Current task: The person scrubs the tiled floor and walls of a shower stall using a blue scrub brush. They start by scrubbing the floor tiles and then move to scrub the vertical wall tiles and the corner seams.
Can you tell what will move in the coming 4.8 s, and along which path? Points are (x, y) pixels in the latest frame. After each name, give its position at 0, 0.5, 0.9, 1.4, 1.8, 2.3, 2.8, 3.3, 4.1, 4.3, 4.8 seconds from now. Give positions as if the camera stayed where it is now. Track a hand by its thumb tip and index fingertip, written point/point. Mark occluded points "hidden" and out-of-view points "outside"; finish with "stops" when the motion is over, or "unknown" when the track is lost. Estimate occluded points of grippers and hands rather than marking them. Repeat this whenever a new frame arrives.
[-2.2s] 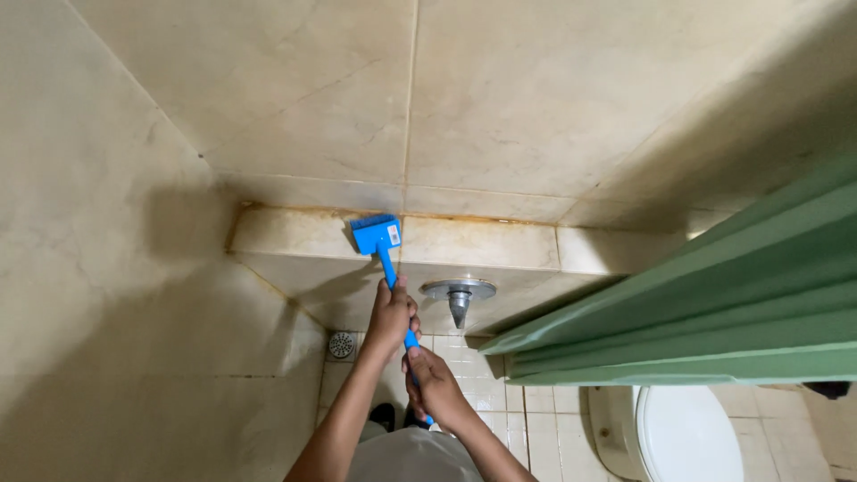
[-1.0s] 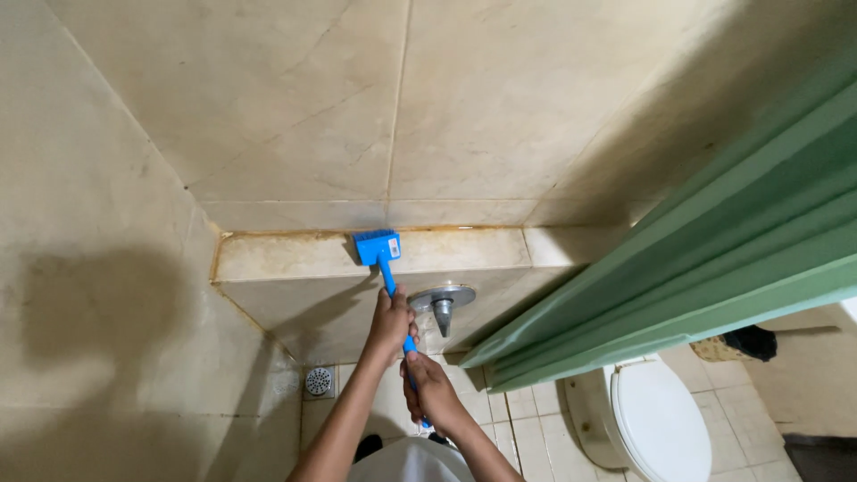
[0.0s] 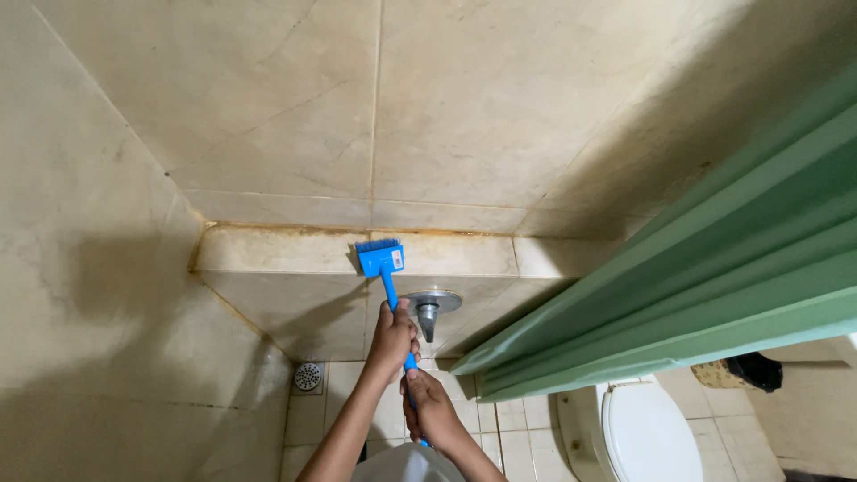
blue long-handled scrub brush: (387, 280) (391, 280) (395, 280) (401, 279) (399, 280) (398, 279) (398, 277) (400, 278) (408, 284) stops
left hand: (404, 302)/(408, 305) (409, 299)/(411, 304) (411, 298)/(414, 305) (416, 299)/(419, 307) (415, 300)/(418, 308) (415, 300)/(417, 305) (413, 300)/(416, 304) (415, 297)/(418, 303) (423, 304)/(424, 309) stops

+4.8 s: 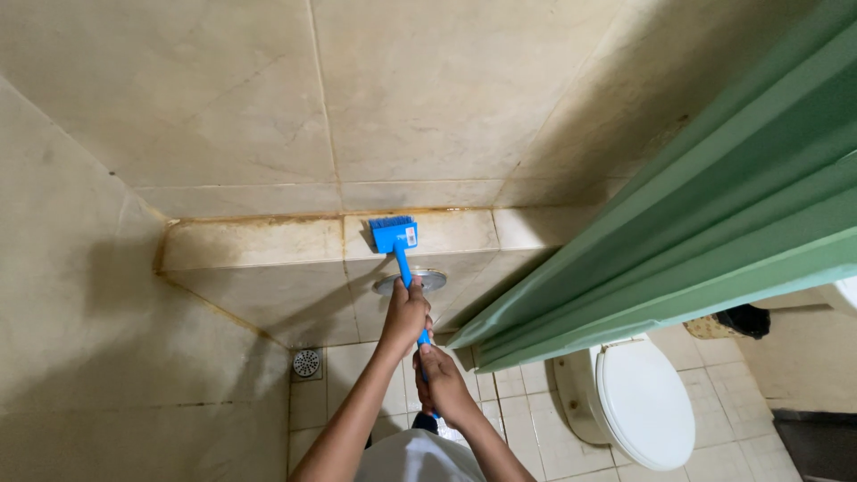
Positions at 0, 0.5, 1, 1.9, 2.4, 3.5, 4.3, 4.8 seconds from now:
blue long-handled scrub brush: (402, 258) (406, 261) (408, 260) (412, 258) (414, 256) (425, 258) stops
left hand: (418, 280)/(421, 285) (421, 280)/(422, 289) (422, 282)/(424, 286) (426, 279)/(428, 282) (428, 277)/(431, 281) (438, 282)/(442, 283) stops

